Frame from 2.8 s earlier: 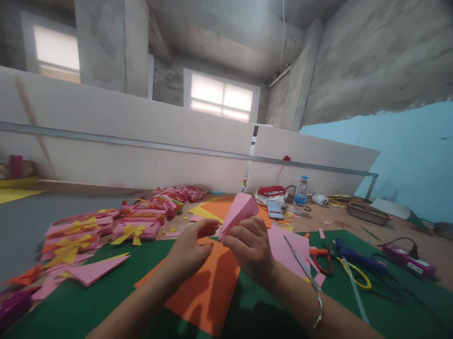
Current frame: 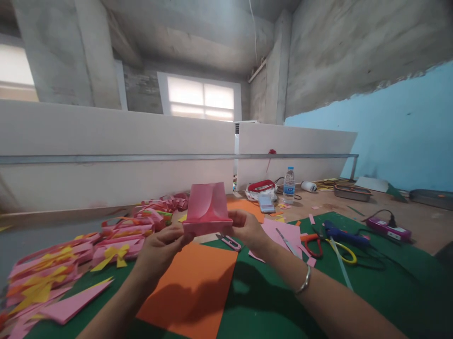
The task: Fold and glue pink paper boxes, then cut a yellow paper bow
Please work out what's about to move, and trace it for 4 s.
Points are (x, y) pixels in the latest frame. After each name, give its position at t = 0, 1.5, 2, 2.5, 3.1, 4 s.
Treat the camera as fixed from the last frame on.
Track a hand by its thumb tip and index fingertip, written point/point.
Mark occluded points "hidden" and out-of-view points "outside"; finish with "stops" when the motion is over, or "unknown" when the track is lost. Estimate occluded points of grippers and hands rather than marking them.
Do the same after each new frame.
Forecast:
pink folded paper box: (207, 210) (212, 247) (205, 290) (201, 303) (201, 298) (206, 289)
right hand: (221, 231)/(221, 217) (218, 233)/(219, 234) (223, 263)/(220, 259) (203, 279)/(198, 271) (205, 271)/(204, 249) (211, 274)/(212, 249)

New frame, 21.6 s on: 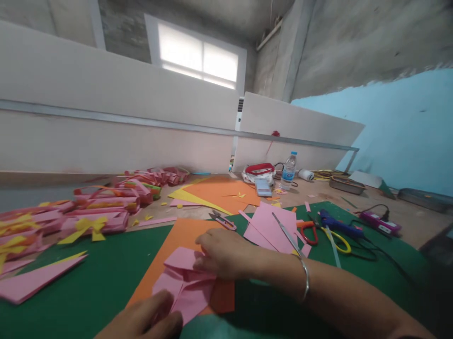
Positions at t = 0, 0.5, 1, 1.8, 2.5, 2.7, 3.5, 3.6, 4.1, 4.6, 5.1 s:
pink folded paper box: (184, 282) (170, 296) (189, 267) (192, 273) (195, 290) (191, 287) (192, 292) (189, 293) (185, 301) (186, 302) (184, 291)
right hand: (194, 266)/(199, 253) (189, 283)/(189, 252) (213, 251)/(191, 226) (207, 248)/(211, 255) (204, 245)/(193, 252) (213, 242)/(196, 248) (201, 257)/(195, 265) (202, 259)/(195, 265) (199, 278)/(193, 278) (202, 263)/(208, 277) (198, 271)/(190, 261)

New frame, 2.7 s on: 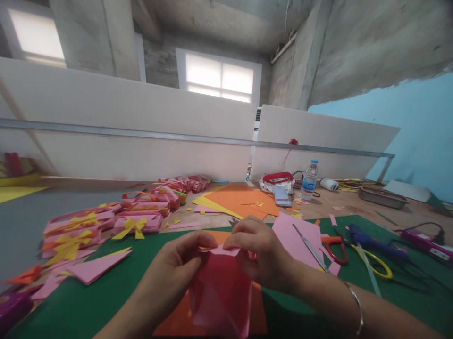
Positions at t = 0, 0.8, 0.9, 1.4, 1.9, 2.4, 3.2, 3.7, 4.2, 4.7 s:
pink folded paper box: (221, 289) (222, 293) (220, 294) (217, 300) (218, 301) (215, 291) (231, 280) (213, 281) (223, 253) (221, 252)
left hand: (210, 258)/(217, 252) (220, 257)/(212, 270) (220, 260)/(212, 270) (225, 258)/(213, 274) (224, 268)/(223, 275) (224, 255)/(223, 259) (225, 283)/(227, 276) (198, 252)/(203, 265) (211, 249)/(199, 227) (210, 255)/(212, 244)
right hand: (239, 248)/(224, 253) (229, 261)/(224, 268) (230, 263)/(224, 268) (230, 280)/(224, 280) (232, 266)/(236, 281) (227, 274)/(220, 264) (224, 271)/(226, 262) (232, 252)/(219, 249) (240, 240)/(230, 236) (238, 243)/(228, 243)

